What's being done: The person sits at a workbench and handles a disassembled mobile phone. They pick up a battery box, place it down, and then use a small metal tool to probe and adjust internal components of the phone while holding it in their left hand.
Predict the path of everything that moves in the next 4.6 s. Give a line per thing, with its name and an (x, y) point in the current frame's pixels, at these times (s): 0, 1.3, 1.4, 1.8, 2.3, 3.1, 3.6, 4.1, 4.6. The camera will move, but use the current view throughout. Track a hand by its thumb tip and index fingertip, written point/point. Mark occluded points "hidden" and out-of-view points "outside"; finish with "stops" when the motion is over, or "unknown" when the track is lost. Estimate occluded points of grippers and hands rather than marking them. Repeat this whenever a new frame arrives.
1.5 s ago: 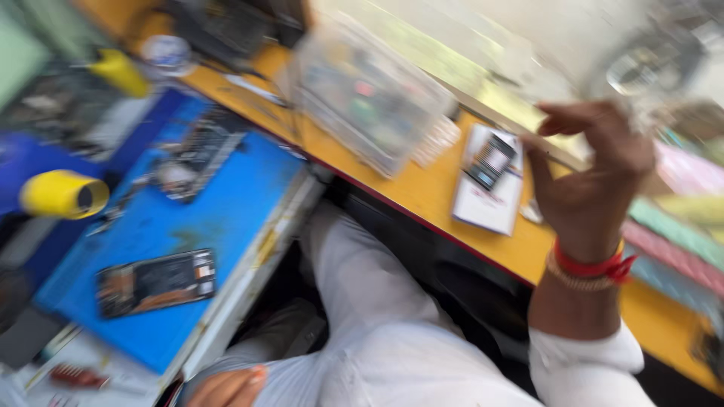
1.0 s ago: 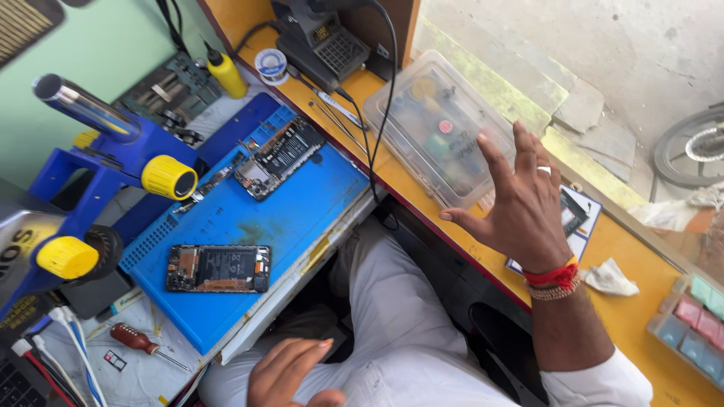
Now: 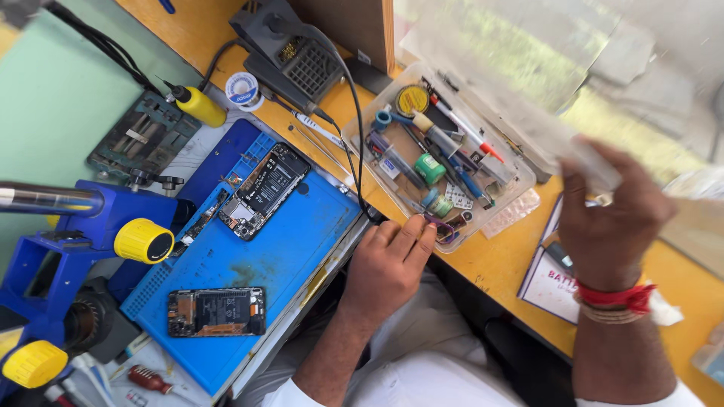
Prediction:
clear plastic toolbox lid: (515, 96) (486, 108) stops
white battery box with black battery on top: (551, 271) (551, 271) (551, 271) (551, 271) (551, 271) (589, 354) (603, 382) (573, 361) outside
left hand: (424, 249)/(429, 225) (466, 257)/(448, 182) (461, 251)/(440, 182) (450, 240)/(432, 190) (440, 295)/(430, 242) outside/(454, 382) outside/(512, 369) outside/(500, 390) (408, 374)/(396, 345)
right hand: (565, 159)/(582, 146) (551, 191)/(587, 178) (557, 187)/(594, 174) (562, 191)/(593, 181) (699, 212)/(711, 232) (572, 351)/(598, 304) (593, 380)/(625, 329) (533, 357)/(587, 326) (505, 350)/(543, 324)

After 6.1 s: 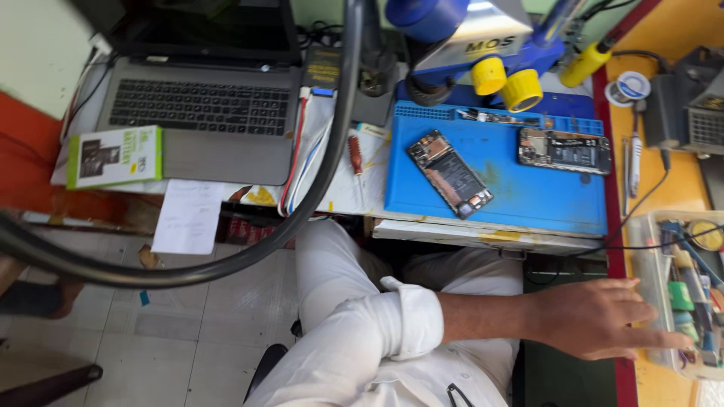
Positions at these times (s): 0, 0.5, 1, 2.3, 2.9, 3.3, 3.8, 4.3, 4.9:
opened phone with orange battery tab: (449, 173) (449, 173) (449, 173) (427, 167) (455, 233) (566, 251) (551, 226) (543, 220) (503, 226)
left hand: (637, 365)/(689, 341) (397, 308)/(396, 293) (330, 317)/(333, 293) (346, 291)/(344, 273) (390, 267)/(390, 254) (470, 230)/(480, 209) (441, 226)/(450, 205) (450, 222)/(455, 203) (448, 244)/(447, 226)

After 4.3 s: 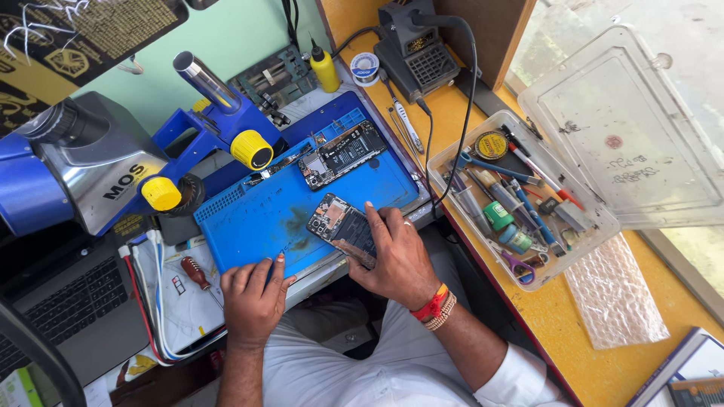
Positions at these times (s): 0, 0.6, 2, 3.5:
opened phone with orange battery tab: (347, 230) (299, 271) (212, 354) (255, 382)
left hand: (293, 278)/(281, 259) (289, 307)/(277, 292) (154, 371)/(194, 309) (209, 370)/(247, 343)
right hand: (353, 261)/(370, 202) (305, 308)/(318, 241) (224, 351)/(211, 348) (211, 394)/(202, 401)

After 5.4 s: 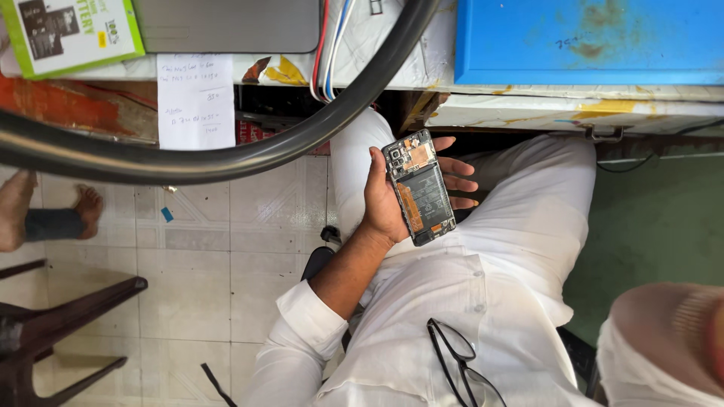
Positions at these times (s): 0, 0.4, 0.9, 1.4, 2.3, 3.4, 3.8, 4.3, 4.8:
opened phone with orange battery tab: (419, 188) (410, 182) (406, 198) (418, 188) outside outside outside stops
left hand: (364, 147)/(448, 140) (350, 145)/(439, 132) (343, 168)/(424, 147) (363, 198)/(418, 127) outside outside outside outside outside
right hand: (633, 366)/(682, 371) (449, 196)/(453, 190) (437, 242)/(448, 234) (448, 244)/(455, 224) (641, 53)/(659, 30) (617, 42)/(642, 22) (622, 38)/(638, 29) (613, 44)/(643, 27) (611, 54)/(633, 16)

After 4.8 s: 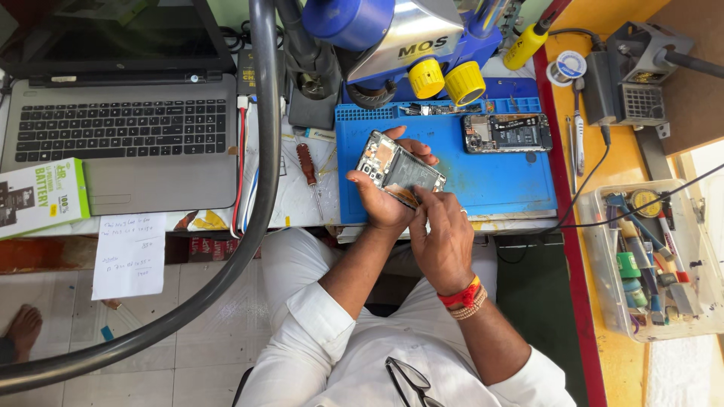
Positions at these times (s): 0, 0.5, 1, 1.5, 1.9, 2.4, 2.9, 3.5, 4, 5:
opened phone with orange battery tab: (400, 171) (396, 174) (407, 168) (417, 139) (417, 128) (427, 136) (426, 143) (401, 198) (392, 206) (388, 214)
left hand: (344, 179)/(402, 131) (337, 174)/(393, 131) (346, 165)/(405, 128) (378, 129)/(423, 118) (396, 115)/(422, 111) (416, 118)/(426, 125) (411, 135)/(424, 115) (373, 193)/(400, 146) (365, 212)/(377, 149) (378, 223)/(380, 163)
right hand: (417, 210)/(418, 191) (415, 204)/(420, 203) (421, 205)/(424, 203) (419, 176)/(416, 168) (435, 169)/(430, 174) (441, 169)/(438, 167) (449, 179)/(431, 175) (439, 221)/(437, 215) (405, 245)/(404, 235) (409, 243)/(424, 244)

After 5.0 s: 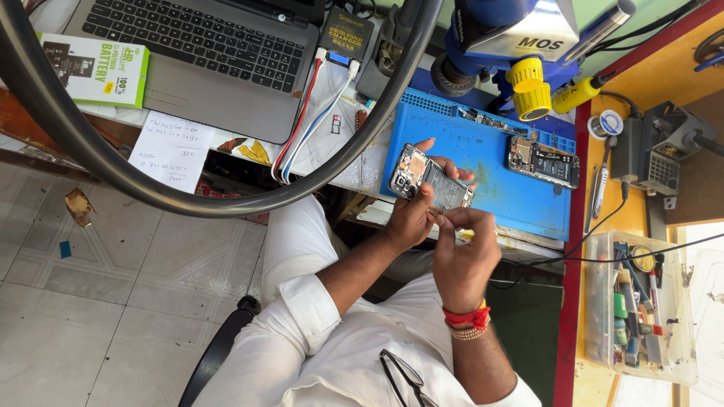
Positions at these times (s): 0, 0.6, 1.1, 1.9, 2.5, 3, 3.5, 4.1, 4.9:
left hand: (424, 186)/(433, 141) (430, 184)/(434, 146) (419, 185)/(426, 141) (425, 197)/(433, 146) (423, 197)/(429, 145) (420, 197)/(427, 147) (422, 201)/(428, 150) (415, 195)/(427, 153) (428, 199)/(435, 167)

